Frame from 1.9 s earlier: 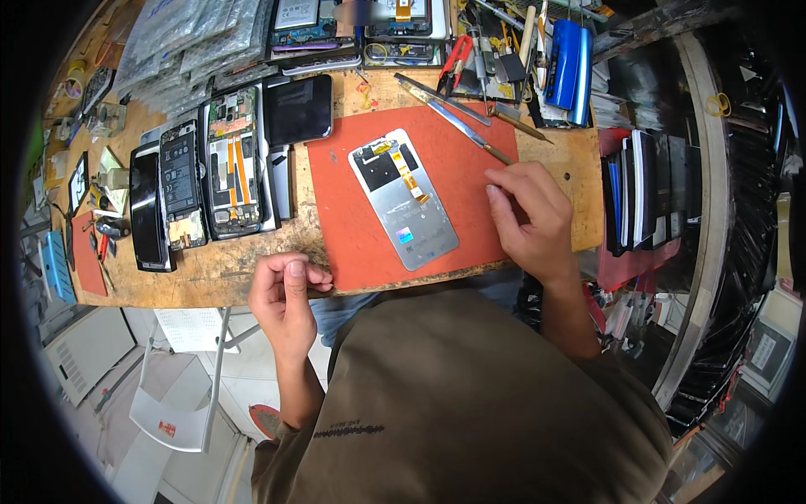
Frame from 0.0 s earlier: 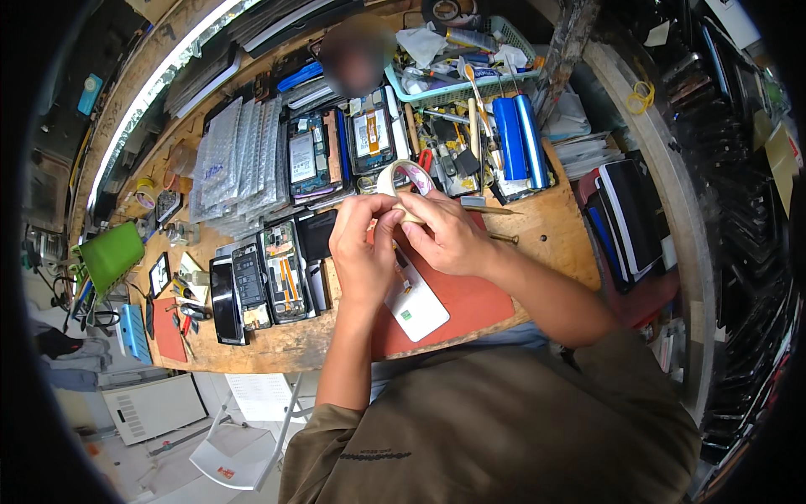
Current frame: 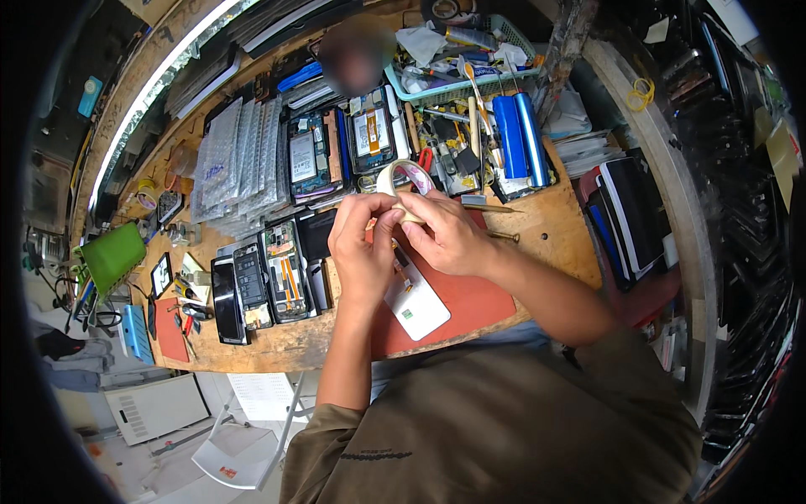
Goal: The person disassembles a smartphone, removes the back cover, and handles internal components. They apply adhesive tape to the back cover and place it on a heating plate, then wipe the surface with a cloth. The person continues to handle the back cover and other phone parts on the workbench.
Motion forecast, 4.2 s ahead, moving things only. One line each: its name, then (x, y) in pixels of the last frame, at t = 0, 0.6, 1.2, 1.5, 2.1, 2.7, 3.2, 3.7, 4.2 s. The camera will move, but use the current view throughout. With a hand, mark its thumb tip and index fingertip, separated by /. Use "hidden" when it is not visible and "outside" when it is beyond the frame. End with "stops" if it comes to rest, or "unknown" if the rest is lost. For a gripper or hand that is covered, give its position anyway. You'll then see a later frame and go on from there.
roll of masking tape: (405, 189) (396, 194) (392, 196) (394, 194) (408, 180) (399, 184) (409, 195) (421, 214) (430, 175)
small piece of masking tape: hidden hidden hidden hidden hidden hidden hidden (403, 210) (267, 234)
left hand: (394, 211)/(389, 204) (385, 215)/(375, 214) (376, 209)/(373, 213) (369, 214)/(351, 181) (374, 228)/(365, 196) (386, 219)/(379, 191) (398, 220)/(355, 171) (399, 220)/(388, 204) (260, 233)/(255, 218)
right hand: (407, 226)/(399, 190) (398, 232)/(388, 195) (393, 235)/(382, 204) (395, 228)/(385, 195) (400, 212)/(393, 181) (398, 221)/(389, 196) (417, 205)/(415, 205) (417, 202)/(414, 217) (451, 165)/(436, 180)

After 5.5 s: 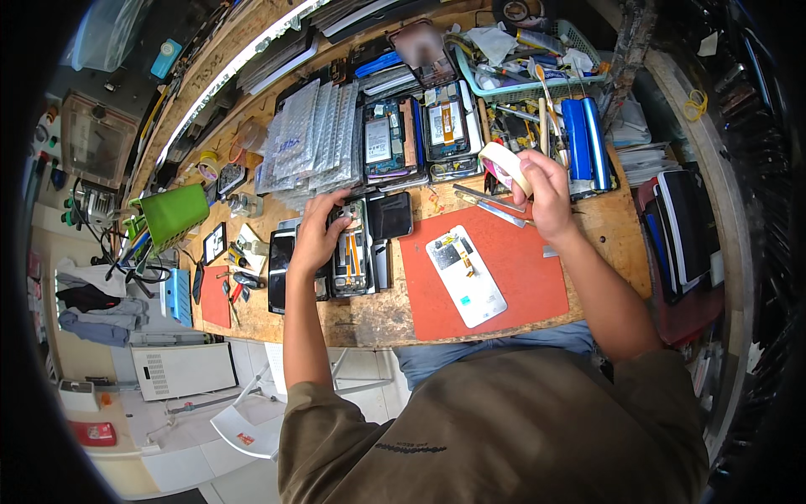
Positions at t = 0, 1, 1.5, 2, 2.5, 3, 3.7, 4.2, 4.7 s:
roll of masking tape: (506, 168) (509, 169) (505, 170) (505, 169) (505, 169) (502, 170) (503, 143) (496, 60) (496, 60)
left hand: (345, 221)/(346, 193) (345, 234)/(347, 220) (349, 234)/(350, 217) (345, 232)/(343, 213) (337, 229)/(336, 208) (342, 225)/(343, 210) (320, 285)/(317, 277) outside outside
right hand: (522, 160)/(508, 172) (522, 162)/(506, 171) (520, 164)/(506, 176) (520, 165)/(506, 177) (520, 162)/(506, 176) (517, 165)/(503, 176) (505, 170)/(498, 150) (450, 218)/(451, 211) (515, 255)/(515, 251)

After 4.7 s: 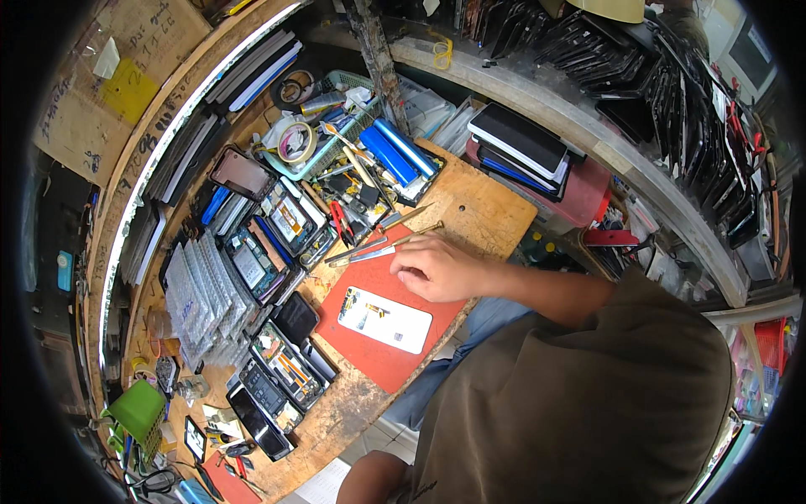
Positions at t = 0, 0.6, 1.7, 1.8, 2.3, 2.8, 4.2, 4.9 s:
phone display panel with orange flex cable: (384, 320) (384, 320) (381, 346) (381, 349) (384, 346) (388, 341) (385, 367) (390, 366)
right hand: (405, 275)/(403, 273) (414, 307)/(395, 278) (411, 340)/(400, 340) (414, 341)/(403, 341) (417, 337)/(405, 335) (418, 337)/(406, 337) (397, 358)/(415, 357) (389, 339)/(408, 342)

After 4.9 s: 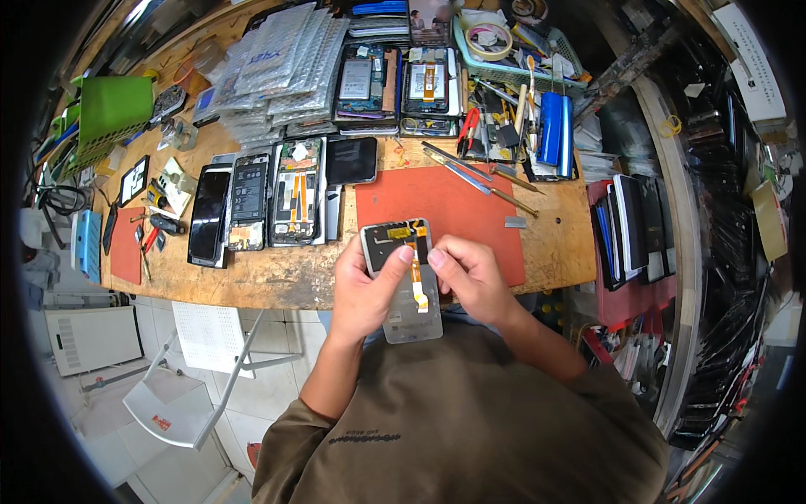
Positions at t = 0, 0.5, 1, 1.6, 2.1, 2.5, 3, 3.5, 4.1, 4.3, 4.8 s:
phone display panel with orange flex cable: (403, 281) (387, 267) (372, 250) (354, 261) (391, 244) (418, 235) (422, 238) (422, 238) (418, 238) stops
small razor blade: (515, 222) (515, 222) (515, 222) (515, 222) (483, 218) (457, 215) (425, 212) (446, 265) (413, 223) (417, 261) (394, 237)
left hand: (406, 248)/(402, 234) (375, 229)/(376, 221) (348, 215)/(345, 204) (323, 236)/(322, 225) (373, 227)/(363, 204) (396, 239)/(381, 204) (404, 207)/(403, 200) (399, 205)/(398, 197) (387, 200)/(389, 194) (386, 198)/(388, 194) (381, 197)/(385, 191)
right hand: (428, 259)/(435, 276) (419, 283)/(428, 293) (416, 291)/(421, 300) (406, 308)/(403, 312) (506, 230)/(508, 223) (522, 222)/(520, 213) (439, 208)/(436, 207) (454, 258)/(453, 257) (427, 225)/(423, 224) (434, 258)/(429, 258) (408, 235)/(402, 234)

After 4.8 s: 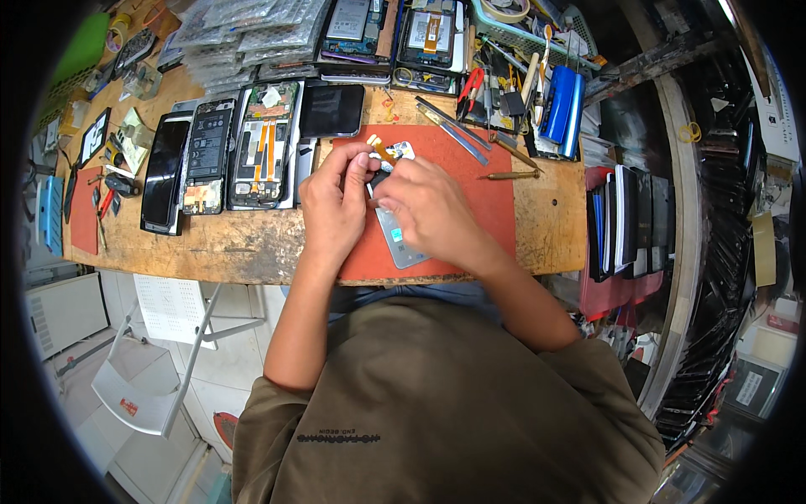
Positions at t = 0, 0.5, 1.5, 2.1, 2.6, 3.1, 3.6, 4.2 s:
small razor blade: (374, 203) (398, 211) (388, 242) (391, 245) (422, 225) (424, 239) (414, 249) (415, 184)
left hand: (362, 155)/(367, 149) (363, 157)/(369, 151) (363, 191)/(378, 180) (362, 187)/(378, 176) (366, 187)/(379, 176) stops
right hand: (390, 201)/(383, 200) (413, 209)/(408, 206) (405, 246)/(403, 240) (409, 242)/(404, 241) (432, 232)/(434, 233) (433, 247)/(434, 246) (422, 259)/(424, 256) (427, 186)/(428, 183)

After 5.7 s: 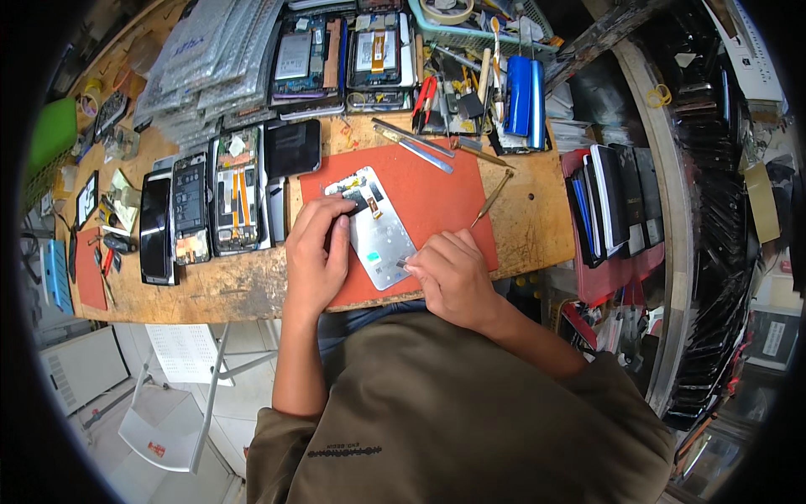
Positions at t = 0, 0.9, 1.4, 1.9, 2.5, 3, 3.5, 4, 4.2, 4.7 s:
phone display panel with orange flex cable: (373, 228) (373, 228) (374, 231) (356, 275) (347, 233) (360, 235) stops
small razor blade: (403, 263) (463, 192) (464, 192) (464, 192) (463, 191) (449, 196) (407, 252) (396, 246) stops
left hand: (343, 220)/(348, 207) (347, 280)/(351, 262) (374, 304)/(370, 278) (324, 278)/(295, 242) (336, 263)/(322, 228) (345, 276)/(345, 274) (362, 280)/(360, 256) (355, 274)/(358, 253) (351, 272)/(356, 253) (327, 266)/(337, 243)
right hand: (412, 274)/(413, 271) (475, 220)/(475, 196) (405, 277)/(417, 224) (417, 268)/(418, 259) (457, 205)/(467, 182) (450, 206)/(453, 189) (420, 252)/(414, 248) (407, 243)/(406, 242) stops

